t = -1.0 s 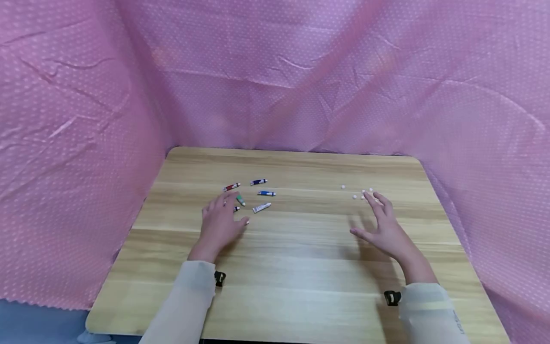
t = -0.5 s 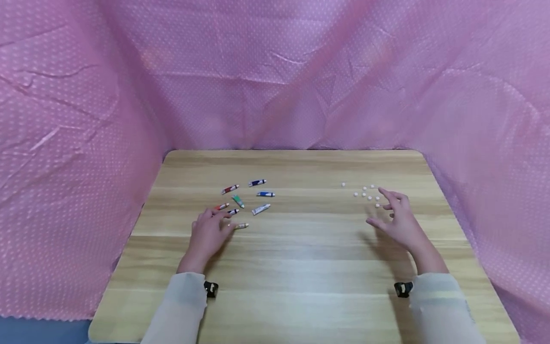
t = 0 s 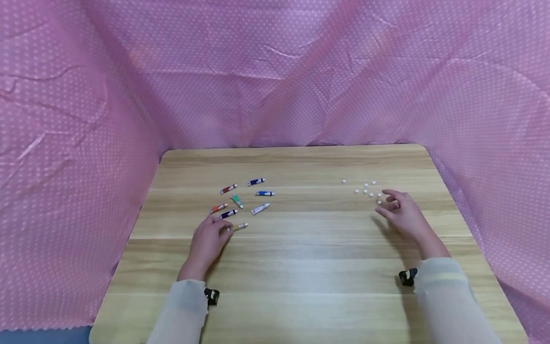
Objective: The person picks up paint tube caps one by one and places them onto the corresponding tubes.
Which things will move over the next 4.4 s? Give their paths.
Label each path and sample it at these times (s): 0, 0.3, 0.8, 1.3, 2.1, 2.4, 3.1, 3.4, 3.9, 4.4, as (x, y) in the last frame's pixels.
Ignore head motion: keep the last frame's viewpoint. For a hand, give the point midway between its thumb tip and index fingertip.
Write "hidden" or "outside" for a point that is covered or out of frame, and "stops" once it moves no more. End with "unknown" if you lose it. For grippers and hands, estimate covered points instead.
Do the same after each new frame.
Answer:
yellow ochre paint tube: (239, 227) (238, 226) (237, 225) (234, 228) (230, 229) (232, 229) (244, 228) (246, 227) (255, 227) (265, 227)
small white tube cap: (379, 202) (379, 202) (378, 201) (379, 203) (387, 197) (384, 191) (376, 189) (371, 188) (355, 194) (332, 204)
left hand: (229, 229) (228, 227) (227, 227) (226, 231) (221, 230) (223, 229) (235, 229) (238, 228) (247, 228) (256, 230)
right hand: (375, 200) (375, 200) (371, 202) (372, 202) (379, 195) (377, 189) (370, 186) (365, 185) (349, 192) (327, 204)

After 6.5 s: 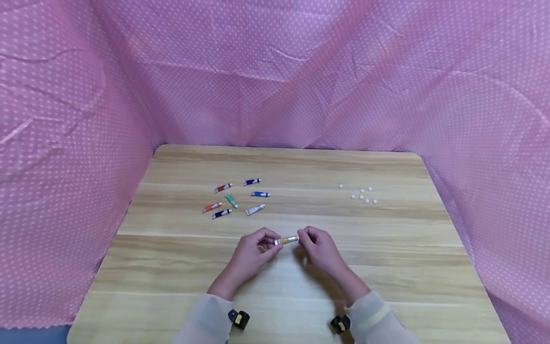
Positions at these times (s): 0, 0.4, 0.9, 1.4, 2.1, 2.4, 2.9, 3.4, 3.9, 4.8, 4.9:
yellow ochre paint tube: (286, 241) (289, 242) (289, 241) (290, 241) (291, 242) (292, 244) (293, 244) (295, 239) (299, 237) (301, 220) (301, 219)
small white tube cap: (299, 237) (302, 240) (303, 238) (305, 239) (304, 239) (304, 240) (305, 240) (307, 237) (308, 236) (310, 221) (310, 218)
left hand: (277, 243) (280, 244) (279, 242) (281, 242) (283, 244) (284, 245) (286, 247) (290, 241) (292, 238) (293, 221) (294, 219)
right hand: (295, 238) (300, 240) (302, 230) (300, 239) (300, 239) (301, 240) (302, 240) (303, 234) (319, 226) (382, 198) (384, 197)

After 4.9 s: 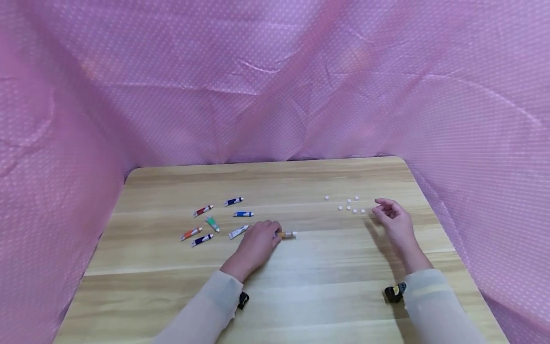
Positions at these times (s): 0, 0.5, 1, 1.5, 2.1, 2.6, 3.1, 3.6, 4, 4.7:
yellow ochre paint tube: (286, 235) (284, 225) (282, 213) (280, 210) stops
small white tube cap: (295, 234) (294, 224) (291, 212) (289, 208) stops
left hand: (278, 235) (278, 225) (276, 213) (274, 210) (275, 210) (275, 208) (265, 208) (248, 210) (213, 212) (191, 223)
right hand: (370, 205) (368, 203) (362, 206) (360, 207) (361, 209) (360, 209) (360, 210) (359, 212) (356, 214) (356, 214)

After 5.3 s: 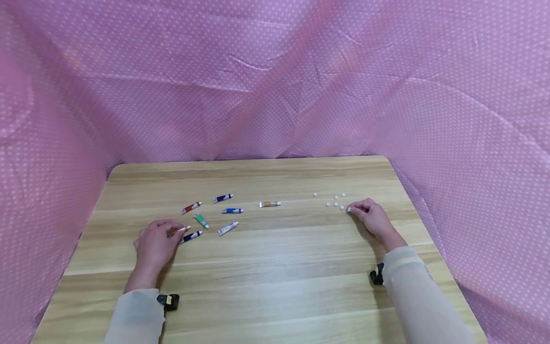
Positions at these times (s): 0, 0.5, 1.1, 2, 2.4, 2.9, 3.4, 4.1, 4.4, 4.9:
orange paint tube: (180, 230) (174, 234) (174, 229) (183, 238) (185, 246) (196, 252) (203, 248) (215, 233) (226, 233) (242, 235)
small white tube cap: (349, 209) (355, 203) (360, 199) (368, 200) (369, 203) (364, 210) (358, 210) (320, 214) (306, 217) (292, 229)
left hand: (180, 229) (178, 232) (177, 225) (182, 232) (185, 238) (193, 246) (199, 243) (210, 233) (220, 231) (235, 235)
right hand: (345, 208) (351, 202) (355, 196) (365, 197) (364, 201) (360, 210) (355, 210) (317, 214) (303, 219) (288, 230)

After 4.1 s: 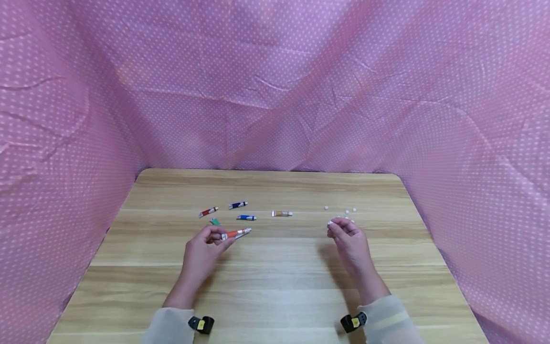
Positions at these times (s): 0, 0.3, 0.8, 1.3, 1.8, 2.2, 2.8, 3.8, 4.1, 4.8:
orange paint tube: (234, 234) (243, 235) (257, 238) (264, 240) (275, 246) stops
small white tube cap: (330, 224) (317, 226) (303, 236) (289, 241) (291, 246) (290, 247) stops
left hand: (227, 234) (236, 233) (250, 238) (256, 239) (267, 247) stops
right hand: (327, 223) (314, 227) (298, 237) (286, 242) (287, 247) stops

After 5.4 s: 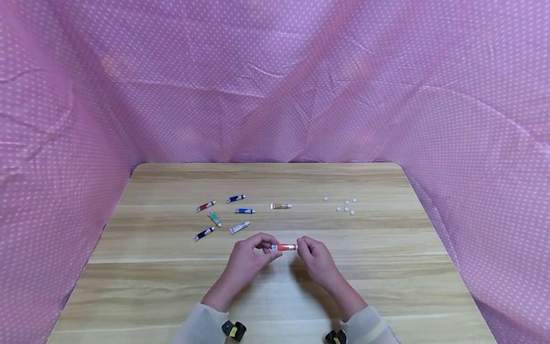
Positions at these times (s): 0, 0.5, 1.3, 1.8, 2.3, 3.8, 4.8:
orange paint tube: (283, 247) (285, 249) (290, 241) (288, 239) (283, 240) (283, 225) (283, 214)
small white tube cap: (297, 247) (298, 248) (303, 240) (299, 240) (293, 243) (294, 224) (293, 213)
left hand: (277, 248) (278, 249) (284, 242) (281, 241) (278, 240) (278, 227) (275, 216)
right hand: (295, 248) (296, 250) (300, 241) (308, 235) (328, 226) (352, 211) (349, 212)

